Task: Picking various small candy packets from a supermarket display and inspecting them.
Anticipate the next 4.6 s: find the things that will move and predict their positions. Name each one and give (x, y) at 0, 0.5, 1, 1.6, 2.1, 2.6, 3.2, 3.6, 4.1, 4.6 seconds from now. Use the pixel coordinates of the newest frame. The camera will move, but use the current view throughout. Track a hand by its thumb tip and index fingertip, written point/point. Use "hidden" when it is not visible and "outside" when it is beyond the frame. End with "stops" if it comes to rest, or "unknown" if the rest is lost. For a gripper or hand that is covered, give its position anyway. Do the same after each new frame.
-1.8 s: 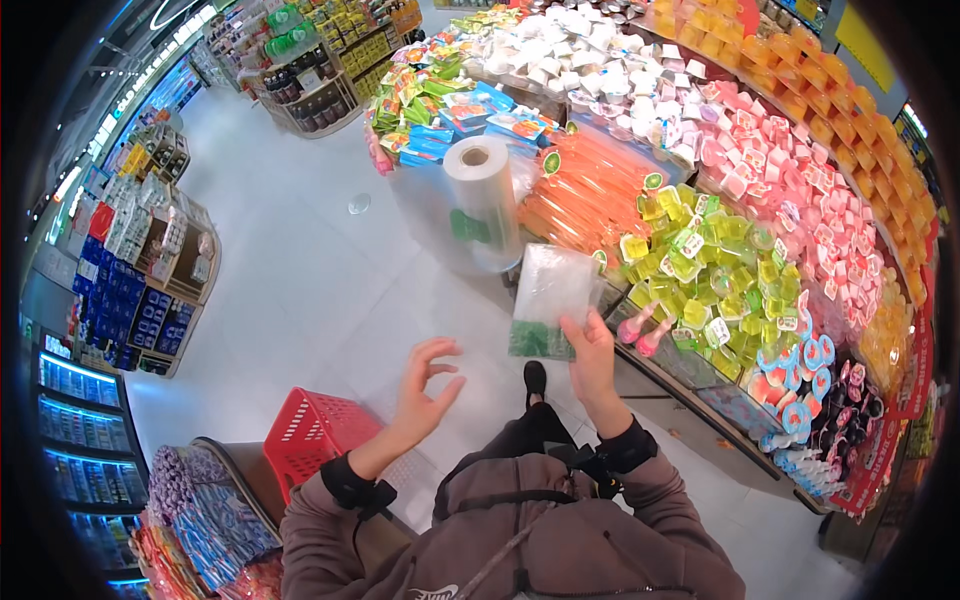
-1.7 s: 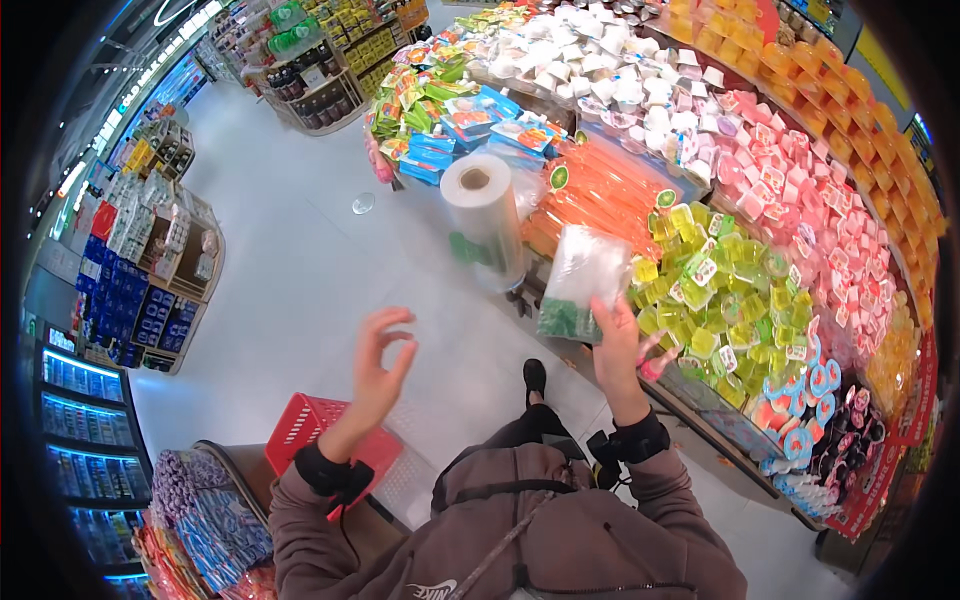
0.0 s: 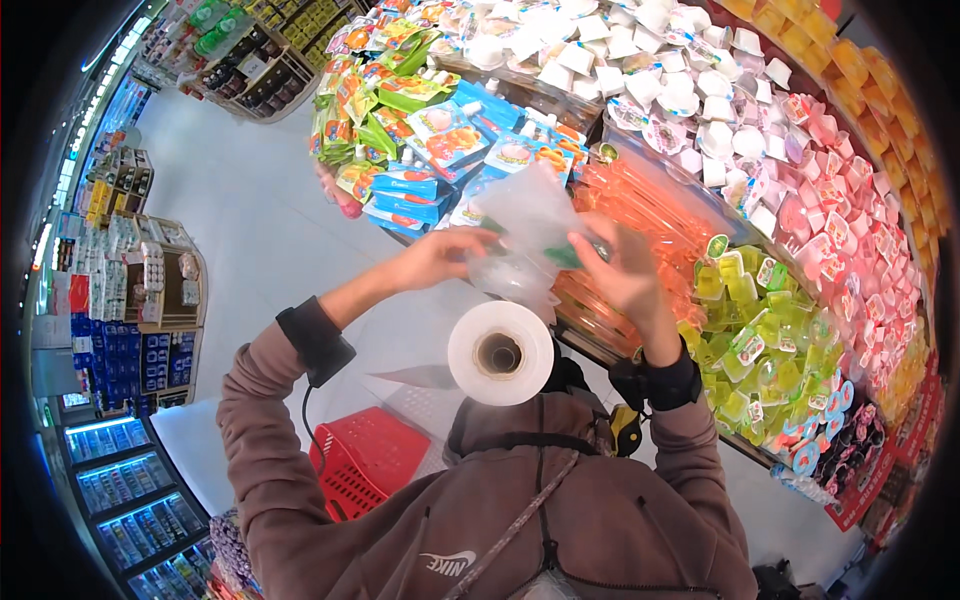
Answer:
empty clear plastic bag with green print: (528, 217) (501, 248) (528, 255) (516, 276) (528, 272) hidden hidden hidden hidden hidden
left hand: (473, 267)/(485, 258) (470, 254)/(474, 237) (487, 263)/(485, 257) (500, 277)/(467, 283) (479, 275)/(474, 275) (356, 242)/(374, 231) (387, 511)/(386, 497) (412, 589)/(408, 581) outside outside
right hand: (576, 234)/(573, 220) (538, 255)/(531, 245) (550, 278)/(550, 216) (545, 283)/(543, 261) (572, 263)/(576, 229) (628, 286)/(623, 255) (568, 429)/(556, 425) (485, 535)/(480, 533) (465, 598)/(463, 595) outside

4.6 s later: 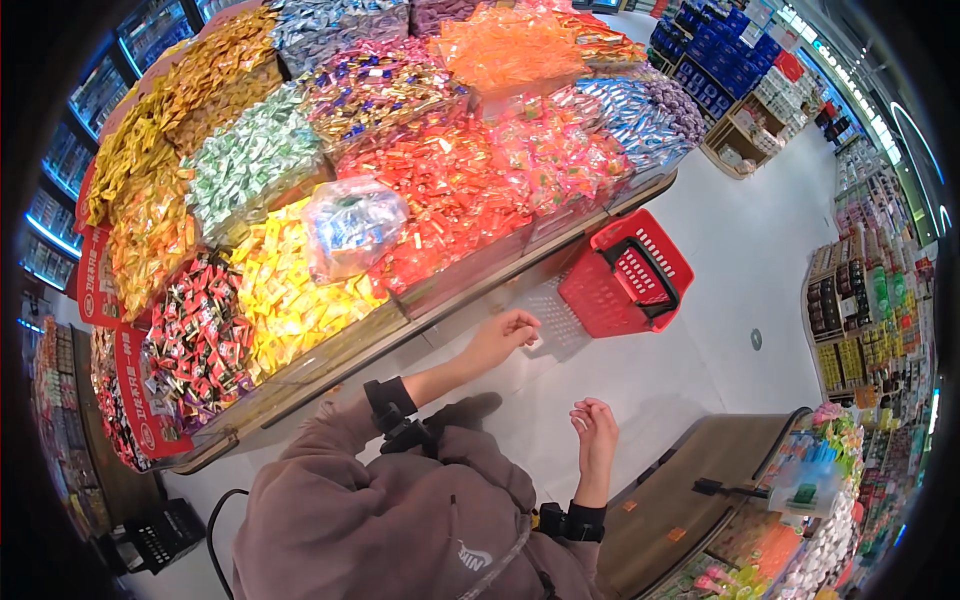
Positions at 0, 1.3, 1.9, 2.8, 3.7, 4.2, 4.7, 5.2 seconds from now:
clear plastic bag of candy packets: (354, 226) (370, 218) (342, 222) (311, 261) (327, 259) (327, 273) (336, 272) (338, 277)
left hand: (529, 327)/(536, 322) (378, 218)/(369, 199) (335, 199)/(338, 190) (289, 245)/(294, 229) (271, 244)/(267, 242) (290, 238)/(294, 240) (311, 317)/(310, 297) (306, 272)/(310, 270)
right hand: (597, 403)/(588, 398) (452, 319)/(443, 317) (399, 261)/(400, 256) (330, 256)/(331, 244) (389, 259)/(394, 262) (353, 295)/(368, 314) (330, 294)/(331, 300) (355, 288)/(357, 272)

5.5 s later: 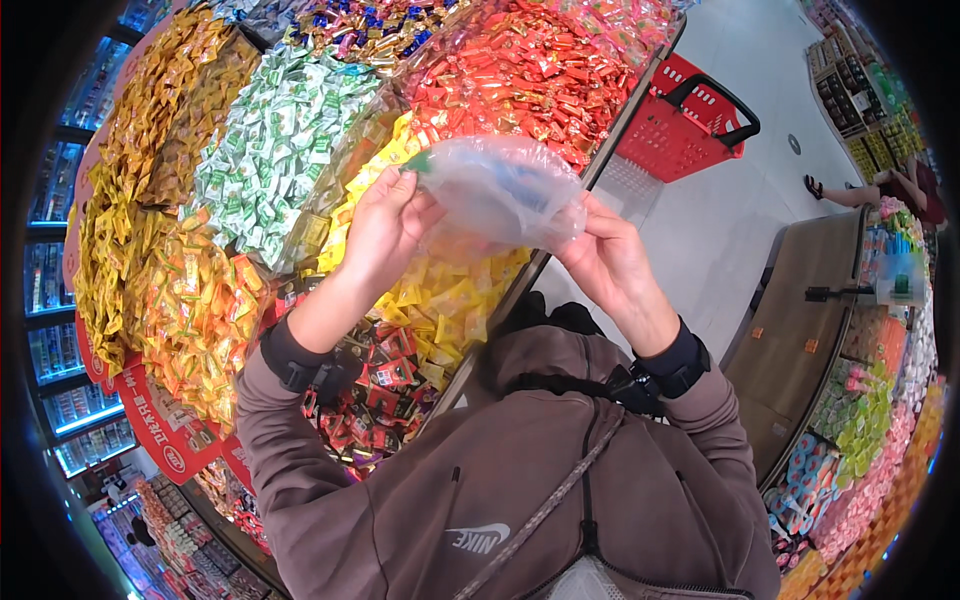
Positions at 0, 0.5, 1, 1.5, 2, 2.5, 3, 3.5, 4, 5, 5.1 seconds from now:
clear plastic bag of candy packets: (498, 195) (494, 207) (495, 209) (499, 91) (512, 126) (486, 118) (488, 151) (488, 152) (452, 126) (476, 138) (476, 140)
left hand: (408, 170)/(422, 160) (442, 144)/(466, 144) (420, 152)/(429, 168) outside/(415, 17) (471, 100)/(477, 87) (479, 71)/(476, 42) (459, 122)/(458, 96) (479, 215)/(469, 151) (404, 166)/(409, 90) (453, 190)/(457, 134) (453, 193)/(458, 138)
right hand: (575, 204)/(555, 176) (533, 216)/(533, 194) (606, 181)/(578, 171) (613, 45)/(608, 87) (572, 126)/(572, 124) (525, 90)/(538, 85) (531, 116)/(542, 112) (484, 195)/(488, 159) (490, 151)/(495, 104) (528, 186)/(504, 143) (534, 181)/(509, 146)

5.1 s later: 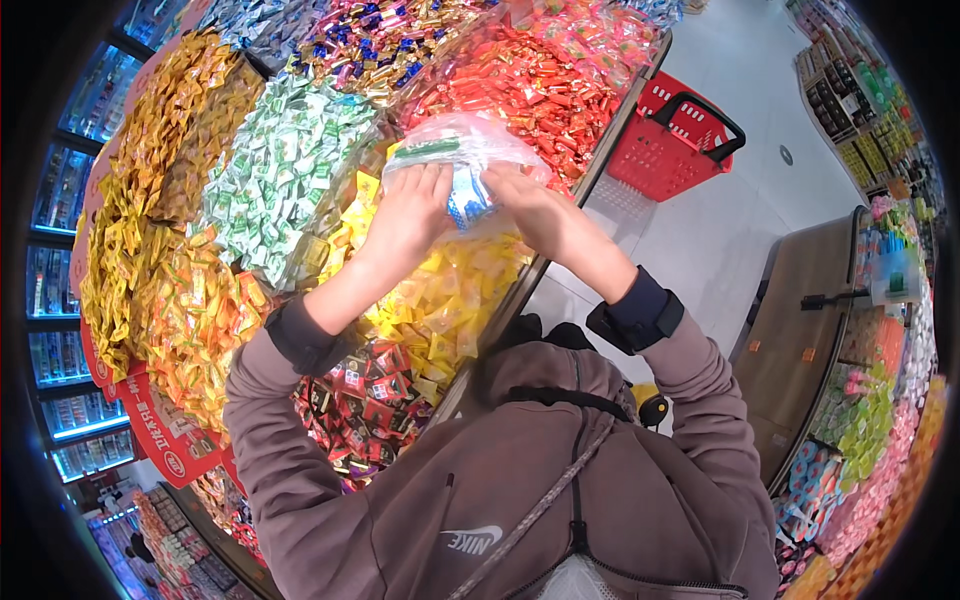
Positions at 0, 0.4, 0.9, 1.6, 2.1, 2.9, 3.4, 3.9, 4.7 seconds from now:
clear plastic bag of candy packets: (463, 167) (465, 172) (469, 178) (482, 183) stops
blue and white QQ candy packet: hidden (487, 197) (500, 190) (550, 216) (586, 249) (589, 249) (585, 254) (588, 247) (600, 291)
left hand: (444, 216)/(448, 165) (450, 220)/(463, 190) (450, 206)/(465, 189) (524, 277)/(545, 252) (558, 315)/(580, 299) (557, 310)/(583, 302) (549, 315)/(575, 303) (542, 299)/(562, 286) (556, 285)/(563, 276)
right hand: (518, 204)/(495, 171) (530, 204)/(507, 177) (554, 208)/(531, 205) (611, 174)/(556, 191) (642, 205)/(601, 205) (646, 206)/(606, 205) (649, 212)/(607, 215) (659, 220)/(617, 228) (676, 256)/(627, 252)

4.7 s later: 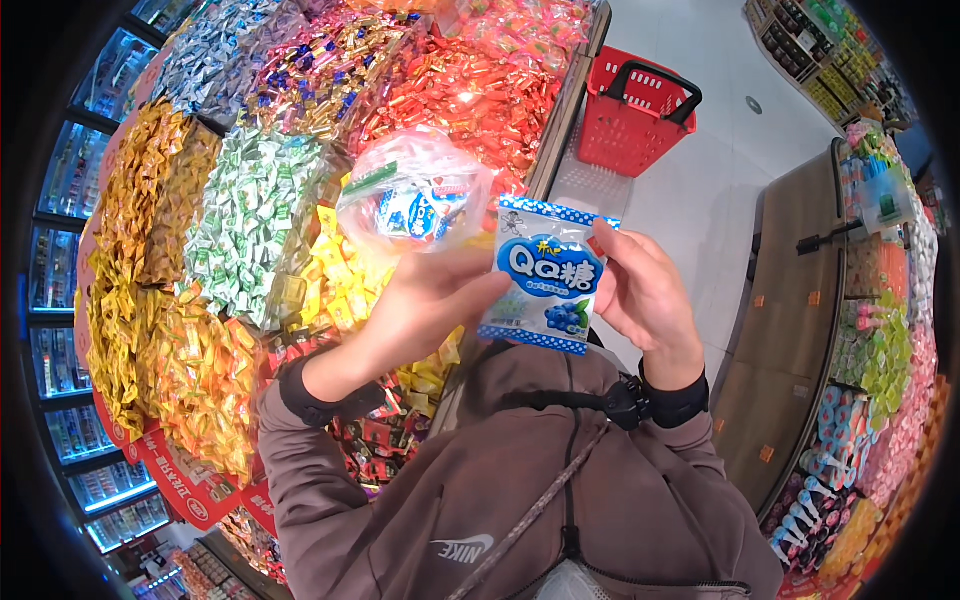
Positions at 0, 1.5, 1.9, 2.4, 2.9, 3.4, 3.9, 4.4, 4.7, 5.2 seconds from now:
left hand: (501, 275)/(513, 266) (495, 290)/(514, 279) (495, 288)/(515, 280) (495, 286)/(514, 280) (492, 286)/(513, 281) (491, 287)/(514, 280) (492, 287)/(511, 284) (493, 296)/(514, 273) stops
right hand: (617, 220)/(564, 227) (621, 228)/(568, 234) (619, 224)/(567, 234) (622, 220)/(573, 235) (616, 220)/(579, 242) (612, 221)/(584, 247) (615, 219)/(586, 248) (613, 217)/(588, 248) (617, 213)/(589, 242) (618, 211)/(583, 237)

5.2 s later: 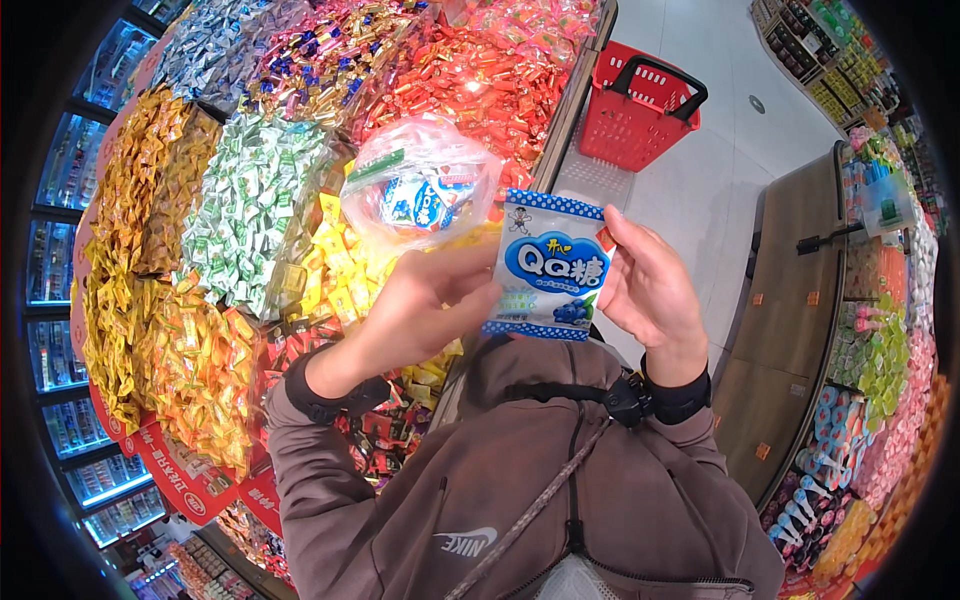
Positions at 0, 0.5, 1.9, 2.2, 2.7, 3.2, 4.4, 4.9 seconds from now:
blue and white QQ candy packet: (550, 264) (554, 260) (558, 256) (575, 202) (534, 186) (567, 221) (581, 224) (572, 218)
left hand: (497, 285)/(525, 245) (501, 281)/(528, 240) (505, 273)/(533, 240) (519, 245)/(521, 186) (502, 211)/(517, 169) (525, 255)/(552, 247) (540, 265)/(569, 257) (520, 224)/(553, 224)
right hand: (631, 204)/(596, 229) (631, 199)/(600, 225) (635, 199)/(580, 206) (645, 175)/(590, 164) (653, 173)/(588, 150) (653, 186)/(604, 185) (657, 187)/(610, 181) (635, 191)/(593, 190)

